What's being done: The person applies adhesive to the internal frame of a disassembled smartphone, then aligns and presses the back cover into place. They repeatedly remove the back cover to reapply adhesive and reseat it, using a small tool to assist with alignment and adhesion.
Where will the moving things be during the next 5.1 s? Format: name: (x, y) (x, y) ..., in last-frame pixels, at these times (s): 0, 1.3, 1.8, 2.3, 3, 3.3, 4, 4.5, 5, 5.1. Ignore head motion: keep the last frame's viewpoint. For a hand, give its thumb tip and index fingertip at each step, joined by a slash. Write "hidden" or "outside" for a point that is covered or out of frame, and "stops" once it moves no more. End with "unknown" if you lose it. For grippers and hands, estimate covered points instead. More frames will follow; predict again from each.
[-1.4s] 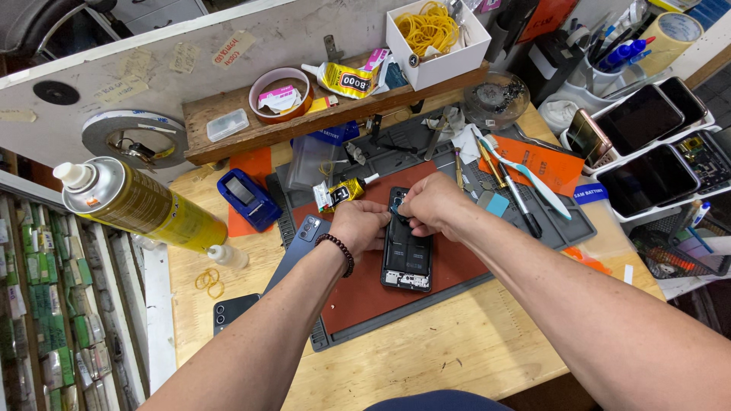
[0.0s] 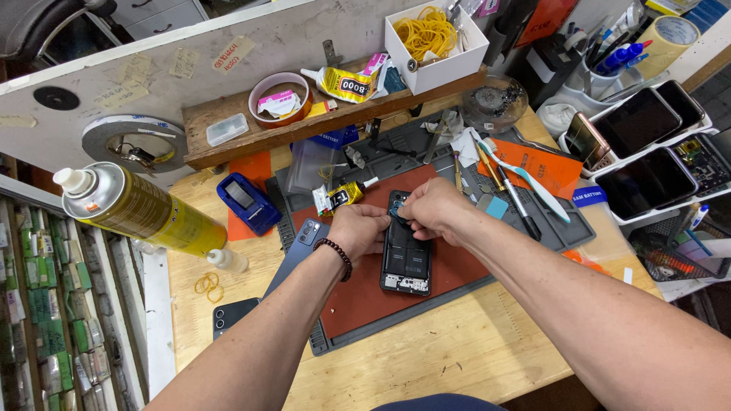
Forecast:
black smartphone with exposed internals: (407, 245) (413, 234) (420, 215) (417, 217) (416, 217) (415, 217) (414, 221) (403, 239) stops
small dark teal pry pick: (394, 210) (457, 212) hidden hidden hidden hidden hidden (460, 207) (418, 201) (406, 203)
left hand: (389, 219)/(389, 216) (393, 210)/(398, 207) (394, 187)/(401, 188) (389, 184)/(400, 187) (391, 180)/(398, 188) (390, 181)/(397, 188) (389, 186)/(398, 191) (385, 210)/(390, 212) (384, 216)/(388, 211) (384, 216)/(388, 211)
right hand: (398, 211)/(404, 214) (461, 187)/(469, 188) (432, 204)/(423, 199) (430, 203)/(422, 201) (430, 202)/(422, 201) (430, 202)/(421, 201) (429, 206)/(420, 207) (461, 213)/(476, 202) (421, 205)/(422, 204) (408, 205)/(409, 207)

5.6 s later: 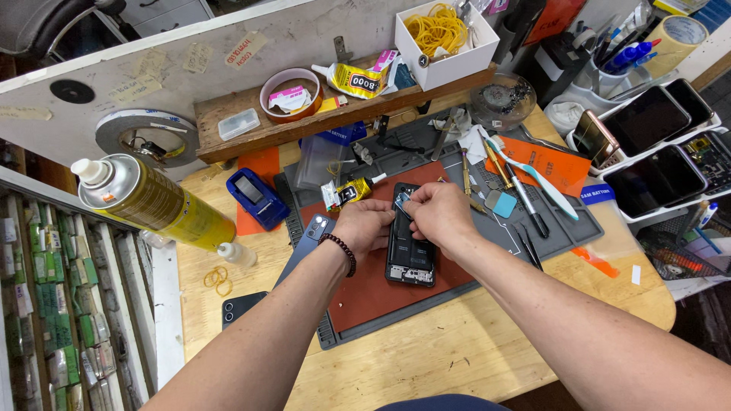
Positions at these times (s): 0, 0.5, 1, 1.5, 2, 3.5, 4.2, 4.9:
small dark teal pry pick: (403, 202) (401, 203) (403, 203) (401, 203) (401, 203) (400, 207) (400, 205) (427, 182)
right hand: (403, 204)/(406, 207) (403, 205)/(407, 207) (405, 204)/(408, 206) (405, 203)/(406, 205) (404, 205)/(405, 207) (404, 206)/(407, 207) (404, 206)/(408, 207) (431, 188)/(435, 185)

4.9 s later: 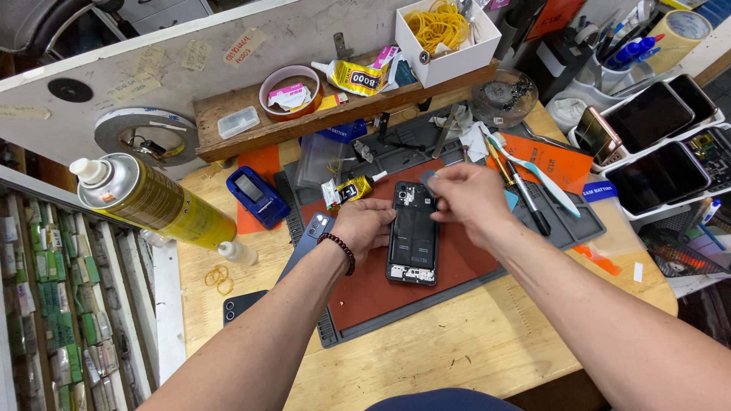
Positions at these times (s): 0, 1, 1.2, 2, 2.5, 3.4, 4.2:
black smartphone with exposed internals: (413, 233) (420, 221) stops
left hand: (393, 210)/(398, 208) (395, 189)/(402, 194) stops
right hand: (432, 186)/(436, 183) (428, 219)/(422, 208) (427, 218)/(420, 207) (430, 215)/(423, 205) stops

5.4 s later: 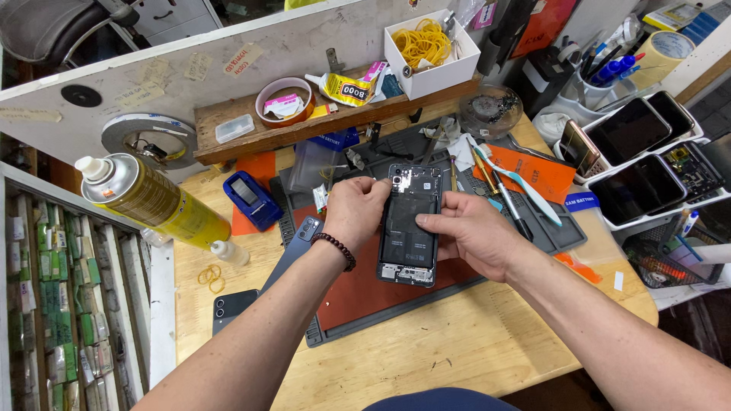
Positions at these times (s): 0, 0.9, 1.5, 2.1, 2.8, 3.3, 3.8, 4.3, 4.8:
black smartphone with exposed internals: (411, 225) (416, 222) (412, 215) (399, 244) (397, 248) stops
small dark teal pry pick: hidden hidden hidden (462, 211) (409, 204) (394, 210) stops
left hand: (388, 180)/(389, 202) (392, 187)/(400, 192) (388, 184)/(393, 185) (385, 208)/(388, 216) (382, 223)/(387, 220) stops
right hand: (422, 217)/(415, 214) (429, 210)/(417, 208) (423, 212)/(414, 200) (476, 199)/(478, 195) (411, 208)/(410, 209) (397, 212)/(397, 211) stops

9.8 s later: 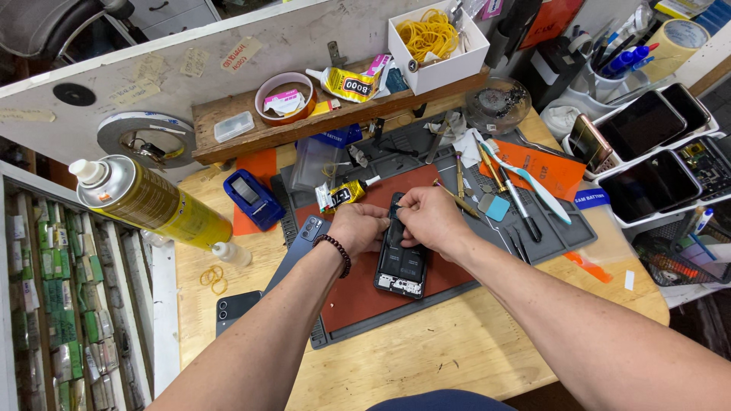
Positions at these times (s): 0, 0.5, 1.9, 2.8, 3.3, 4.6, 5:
black smartphone with exposed internals: (403, 248) (402, 248) (416, 223) stops
left hand: (389, 221)/(393, 216) (388, 220)/(392, 216) (396, 194)/(396, 195) (394, 190)/(399, 193) (378, 178)/(393, 191) (392, 191)/(394, 191) (390, 191)/(392, 191)
right hand: (397, 211)/(397, 214) (397, 211)/(397, 213) (430, 221)/(420, 208) (432, 221)/(422, 208) (430, 218)/(420, 208) (433, 221)/(422, 213) (432, 222)/(422, 214)

